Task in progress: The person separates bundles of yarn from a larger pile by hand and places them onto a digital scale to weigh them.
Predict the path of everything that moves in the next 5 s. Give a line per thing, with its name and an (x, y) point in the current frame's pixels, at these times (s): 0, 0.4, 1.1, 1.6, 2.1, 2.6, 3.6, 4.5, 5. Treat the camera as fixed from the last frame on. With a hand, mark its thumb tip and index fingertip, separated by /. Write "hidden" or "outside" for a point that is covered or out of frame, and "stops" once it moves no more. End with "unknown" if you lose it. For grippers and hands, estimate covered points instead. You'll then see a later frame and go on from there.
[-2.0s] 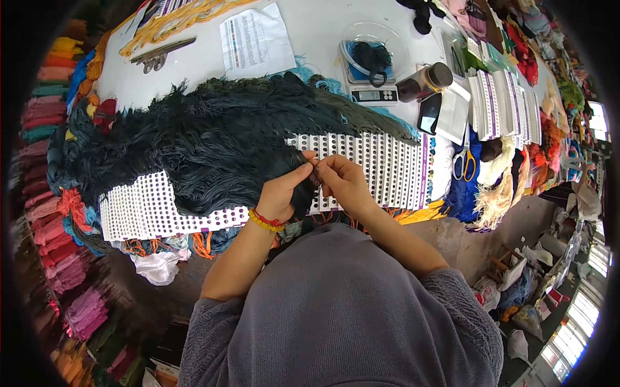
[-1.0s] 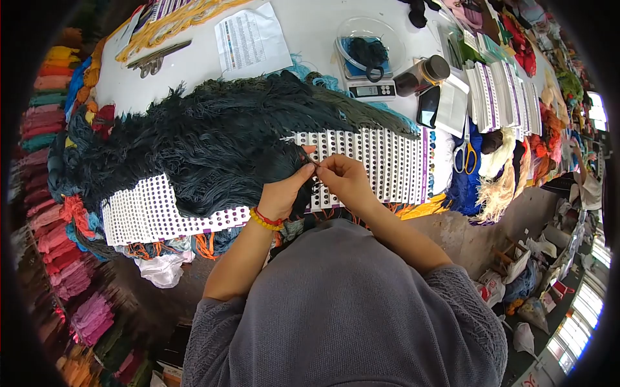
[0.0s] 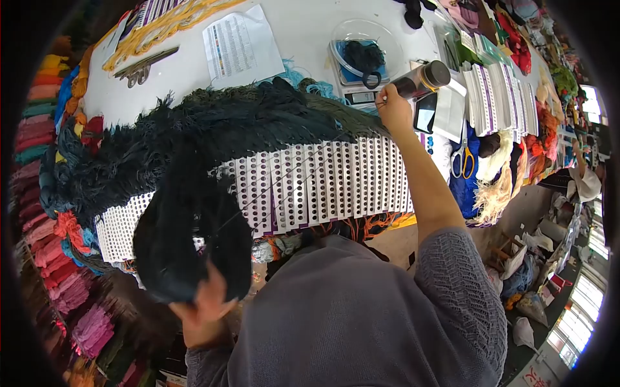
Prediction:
large dark green yarn hank: (192, 223) (226, 188) (231, 226) (236, 225) (245, 217) (243, 212) (242, 212) (149, 204) (213, 211)
small dark green yarn bundle: (363, 58) (358, 57) (348, 222) (372, 226) (378, 208) (374, 203) (368, 197) hidden hidden
small dark green yarn bundle: hidden hidden hidden hidden hidden hidden (347, 220) (445, 164) (501, 53)
left hand: (232, 290)/(252, 285) (261, 249)/(289, 228) (272, 223)/(303, 185) (277, 216)/(302, 185) (308, 207)/(337, 185) (308, 202)/(333, 179) (255, 232)/(264, 242) (80, 193)/(87, 192) (280, 221)/(297, 191)
right hand: (381, 96)/(383, 90) (372, 92)/(376, 88) (337, 191)/(341, 189) (332, 235)/(334, 222) (326, 224)/(330, 214) (326, 218)/(334, 208) (366, 196)/(367, 207) (520, 138)/(517, 148) unknown

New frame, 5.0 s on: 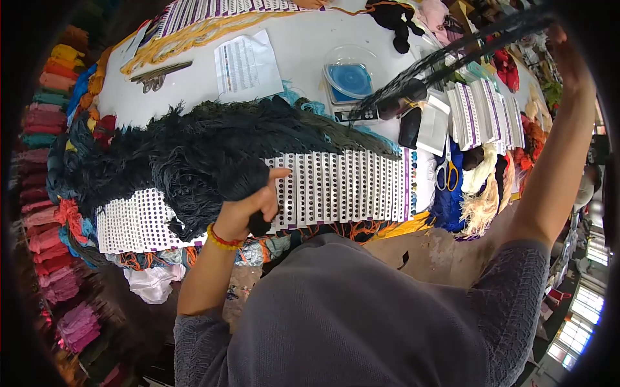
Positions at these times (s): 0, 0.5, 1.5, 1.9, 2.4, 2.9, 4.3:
large dark green yarn hank: (215, 179) (221, 182) (248, 180) (243, 186) (239, 191) (236, 190) (228, 178)
small dark green yarn bundle: (450, 56) (365, 68) (355, 78) stops
thin dark green yarn strands: hidden hidden hidden hidden hidden (310, 184) (427, 59)
left hand: (267, 189)/(283, 173) (291, 217)/(301, 208) (309, 176)/(320, 170) (306, 176)/(322, 173) (304, 191)/(309, 177) (296, 189)/(304, 177) (283, 168)/(286, 177)

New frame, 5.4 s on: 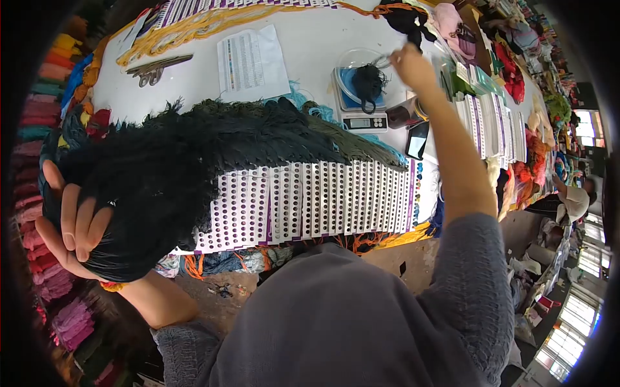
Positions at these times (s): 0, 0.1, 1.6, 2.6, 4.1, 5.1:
large dark green yarn hank: (140, 203) (159, 194) (230, 190) (256, 242) (253, 237) (252, 225)
small dark green yarn bundle: (367, 83) (367, 83) (368, 80) (344, 188) (345, 190) (343, 185)
left hand: (49, 211)/(65, 150) (102, 186)/(124, 150) (284, 201)/(290, 199) (323, 236)/(347, 211) (314, 243)/(330, 216) (320, 233)/(326, 222)
right hand: (392, 59)/(395, 58) (379, 84)/(385, 84) (381, 97)/(384, 90) (346, 240)/(350, 231) (340, 232)/(338, 228) (337, 228)/(336, 230)

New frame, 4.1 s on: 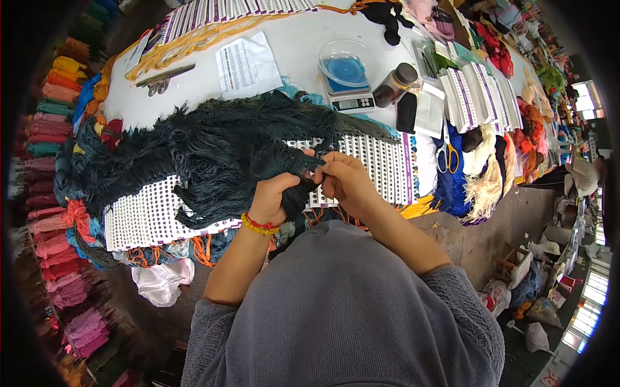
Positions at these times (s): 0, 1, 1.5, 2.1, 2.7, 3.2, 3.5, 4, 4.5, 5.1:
large dark green yarn hank: (242, 176) (244, 173) (229, 170) (163, 180) (226, 159) (218, 147) (221, 156) (235, 158) (239, 167) (235, 170)
small dark green yarn bundle: hidden hidden (320, 170) (381, 154) (396, 38) (347, 52) (343, 67) stops
left hand: (297, 179)/(309, 155) (306, 178)/(311, 168) (183, 159)/(191, 186) (65, 185)/(68, 190) (290, 153)/(304, 159) (267, 165)/(284, 159) (266, 169)/(277, 171) (290, 149)/(302, 146) (302, 161)/(307, 151) (300, 167)/(302, 152)
right hand: (322, 169)/(319, 167) (320, 170)/(320, 173) (355, 148)/(357, 160) (472, 131)/(472, 139) unknown

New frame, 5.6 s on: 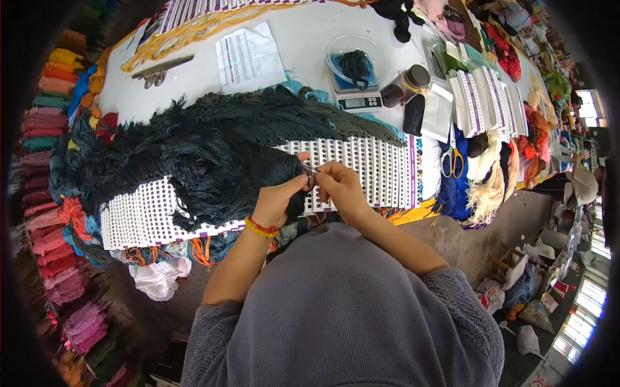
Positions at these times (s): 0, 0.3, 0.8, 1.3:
large dark green yarn hank: (237, 179) (238, 178) (231, 175) (181, 191)
thin dark green yarn strands: (310, 171) (309, 173) (307, 159) (298, 31)
left hand: (306, 177)/(308, 159) (307, 176)/(308, 158) (247, 179)/(263, 178) (120, 201)/(124, 198)
right hand: (318, 175)/(314, 179) (317, 175)/(313, 180) (330, 141)/(327, 152) unknown

